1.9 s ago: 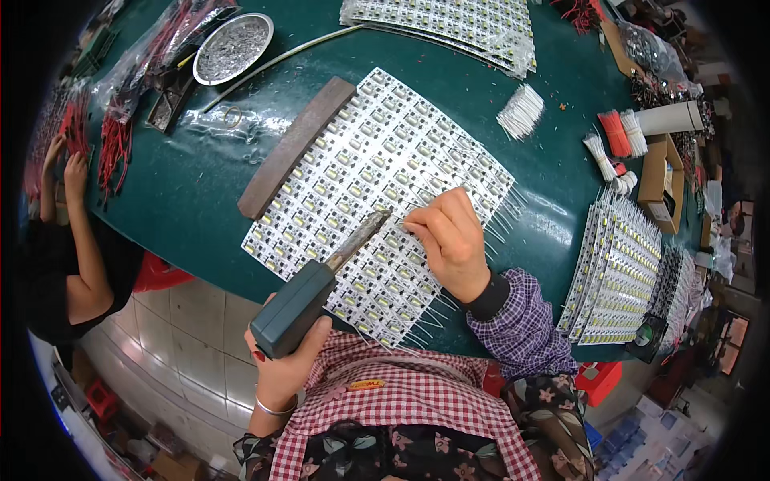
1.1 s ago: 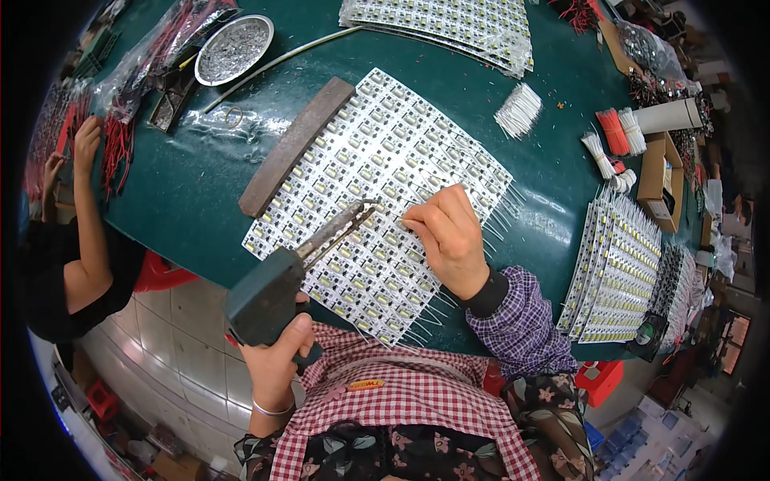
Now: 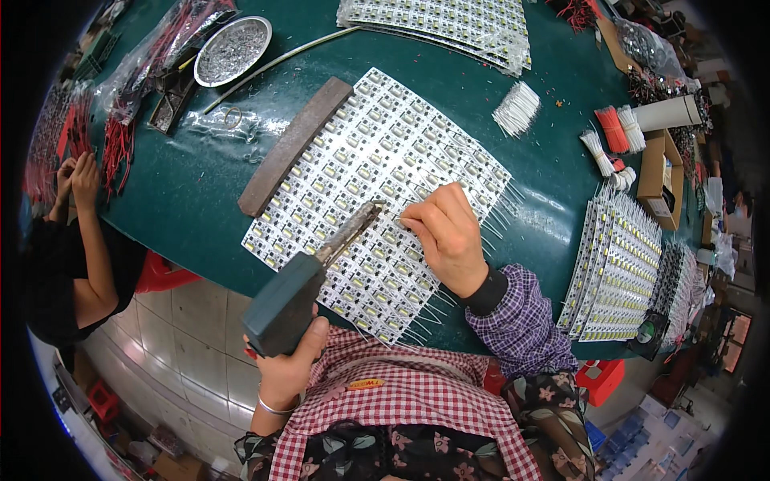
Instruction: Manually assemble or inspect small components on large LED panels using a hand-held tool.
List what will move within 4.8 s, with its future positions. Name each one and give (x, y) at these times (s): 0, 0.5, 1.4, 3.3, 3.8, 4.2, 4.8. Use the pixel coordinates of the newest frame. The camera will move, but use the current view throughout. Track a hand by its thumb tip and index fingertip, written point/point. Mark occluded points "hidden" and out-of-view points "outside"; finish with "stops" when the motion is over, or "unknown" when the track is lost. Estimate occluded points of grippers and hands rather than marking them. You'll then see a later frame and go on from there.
dark green soldering gun: (296, 290) (269, 285) (309, 296) (298, 311) (306, 308) (295, 312) (280, 301)
small bunch of short white wires: (403, 220) (399, 220) (392, 224) hidden (386, 230) (385, 230) (482, 190)
left hand: (317, 324)/(304, 298) (293, 329)/(287, 289) (326, 324)/(317, 311) (317, 337)/(309, 326) (325, 333)/(316, 322) (316, 336)/(307, 325) (301, 328)/(281, 302)
right hand: (409, 222)/(414, 217) (408, 223)/(413, 220) (403, 231)/(401, 227) unknown

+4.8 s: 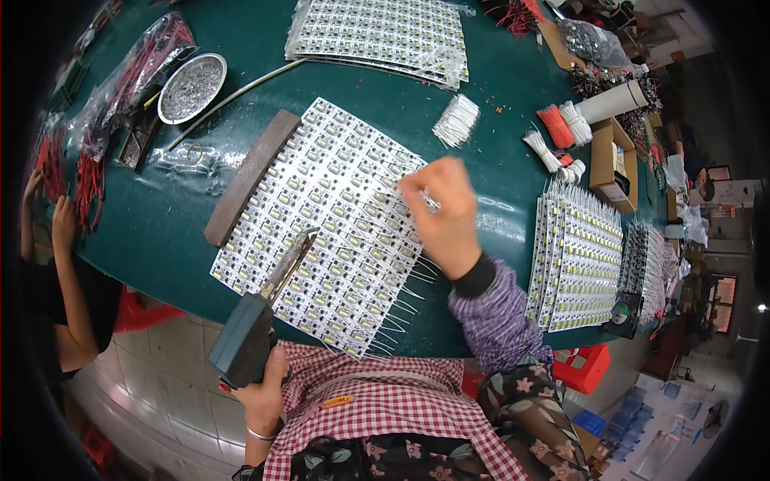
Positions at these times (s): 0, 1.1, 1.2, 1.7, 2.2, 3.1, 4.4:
dark green soldering gun: (250, 325) (253, 335) (256, 335) (269, 331) (276, 332) (263, 340) (268, 343)
small bunch of short white wires: (427, 201) (381, 272) (373, 280) (343, 258) (343, 258) stops
left hand: (273, 349)/(252, 326) (278, 359)/(265, 342) (280, 358)/(267, 342) (289, 355)/(279, 344) (294, 353)/(283, 343) (283, 362)/(273, 350) (289, 365)/(278, 354)
right hand: (406, 189)/(410, 187) (364, 256)/(360, 252) (358, 265)/(355, 259) (353, 268)/(350, 261) (353, 268)/(350, 259) (358, 275)/(350, 268) (361, 271)/(348, 264)

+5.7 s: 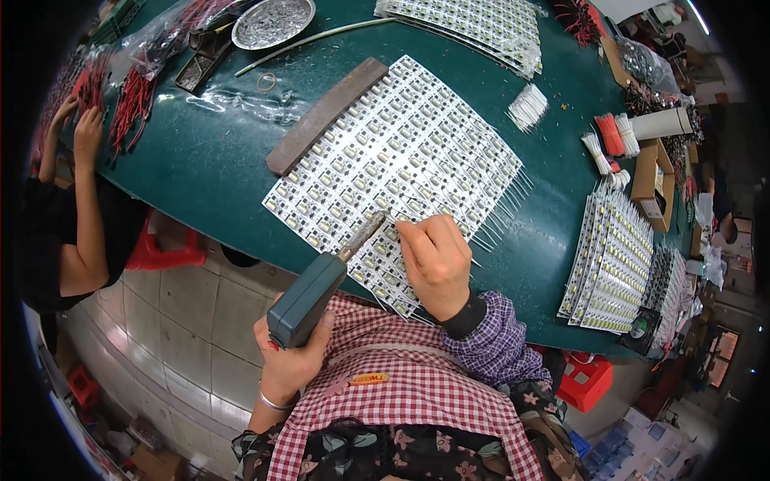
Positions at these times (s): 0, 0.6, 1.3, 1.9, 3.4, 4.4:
dark green soldering gun: (314, 290) (302, 294) (305, 298) (300, 301) (296, 303) (292, 307)
small bunch of short white wires: (397, 222) (397, 223) (397, 229) (396, 229) (387, 232) (394, 250)
left hand: (329, 316)/(319, 302) (321, 321)/(312, 308) (321, 325)/(310, 311) (319, 328)/(308, 317) (316, 330)/(298, 310) (313, 333)/(299, 318)
right hand: (406, 234)/(404, 225) (405, 234)/(405, 224) (407, 238)/(403, 231) (407, 238)/(404, 231) (395, 241)/(394, 239) (393, 242)/(398, 249)

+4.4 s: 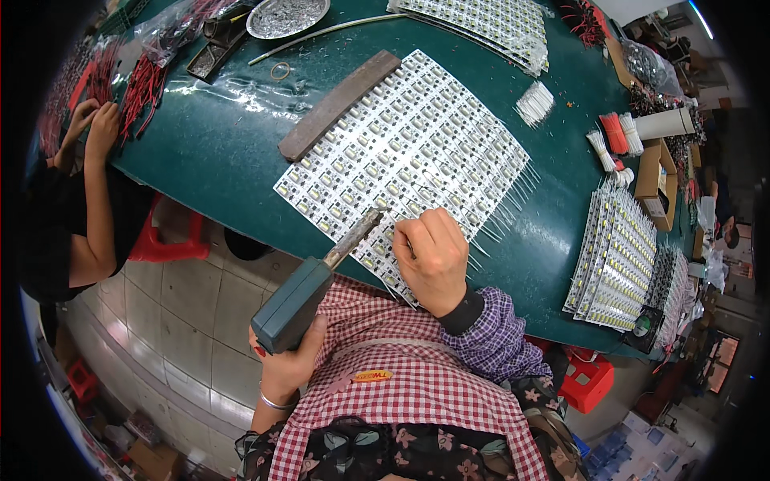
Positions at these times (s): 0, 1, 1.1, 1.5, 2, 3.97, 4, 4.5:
small bunch of short white wires: (404, 238) (391, 227) (390, 227) (391, 226) (401, 227) (387, 241) stops
right hand: (403, 230)/(408, 237) (397, 235)/(400, 231) (398, 234)/(401, 232) (399, 235)/(402, 232) (405, 237)/(409, 231) (398, 252)/(395, 242) stops

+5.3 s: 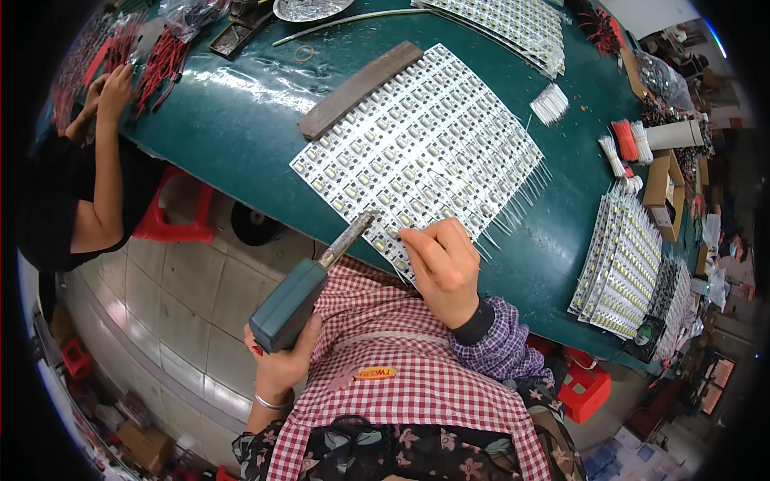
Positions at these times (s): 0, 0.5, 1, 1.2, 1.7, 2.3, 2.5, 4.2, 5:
dark green soldering gun: (297, 295) (303, 297) (294, 301) (295, 300) (294, 301) (298, 298) (300, 299) (290, 300) (284, 305)
small bunch of short white wires: (398, 233) (398, 229) (398, 228) (398, 229) (385, 235) (383, 235) (384, 235) hidden (386, 243)
right hand: (411, 242)/(409, 231) (411, 238)/(407, 231) (412, 238)/(408, 230) (411, 238)/(408, 230) (391, 243)/(392, 235) stops

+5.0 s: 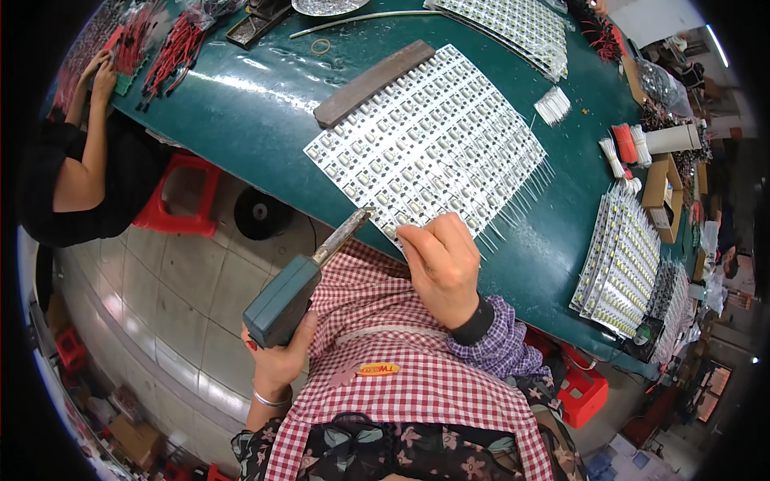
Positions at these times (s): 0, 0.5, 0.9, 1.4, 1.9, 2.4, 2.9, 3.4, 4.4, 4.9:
dark green soldering gun: (290, 291) (303, 293) (298, 296) (294, 299) (300, 298) (292, 301) (293, 289) (311, 277) (320, 274) (287, 273)
small bunch of short white wires: (397, 230) (391, 224) (391, 224) (388, 229) (384, 236) (384, 235) (383, 234) (412, 206) stops
left hand: (311, 317)/(299, 301) (317, 319)/(309, 308) (316, 320)/(306, 306) (312, 322)/(304, 311) (315, 324)/(306, 312) (310, 325)/(300, 313) (314, 314)/(305, 299) (328, 303)/(319, 289) (334, 299)/(328, 285) (313, 298)/(293, 269)
right hand: (406, 238)/(408, 233) (400, 231)/(401, 226) (401, 231)/(401, 226) (398, 235)/(399, 230) (392, 239)/(392, 236) (390, 238)/(392, 236) (391, 240)/(390, 236) (425, 224)/(421, 206) (422, 218)/(419, 206) (421, 218)/(418, 206)

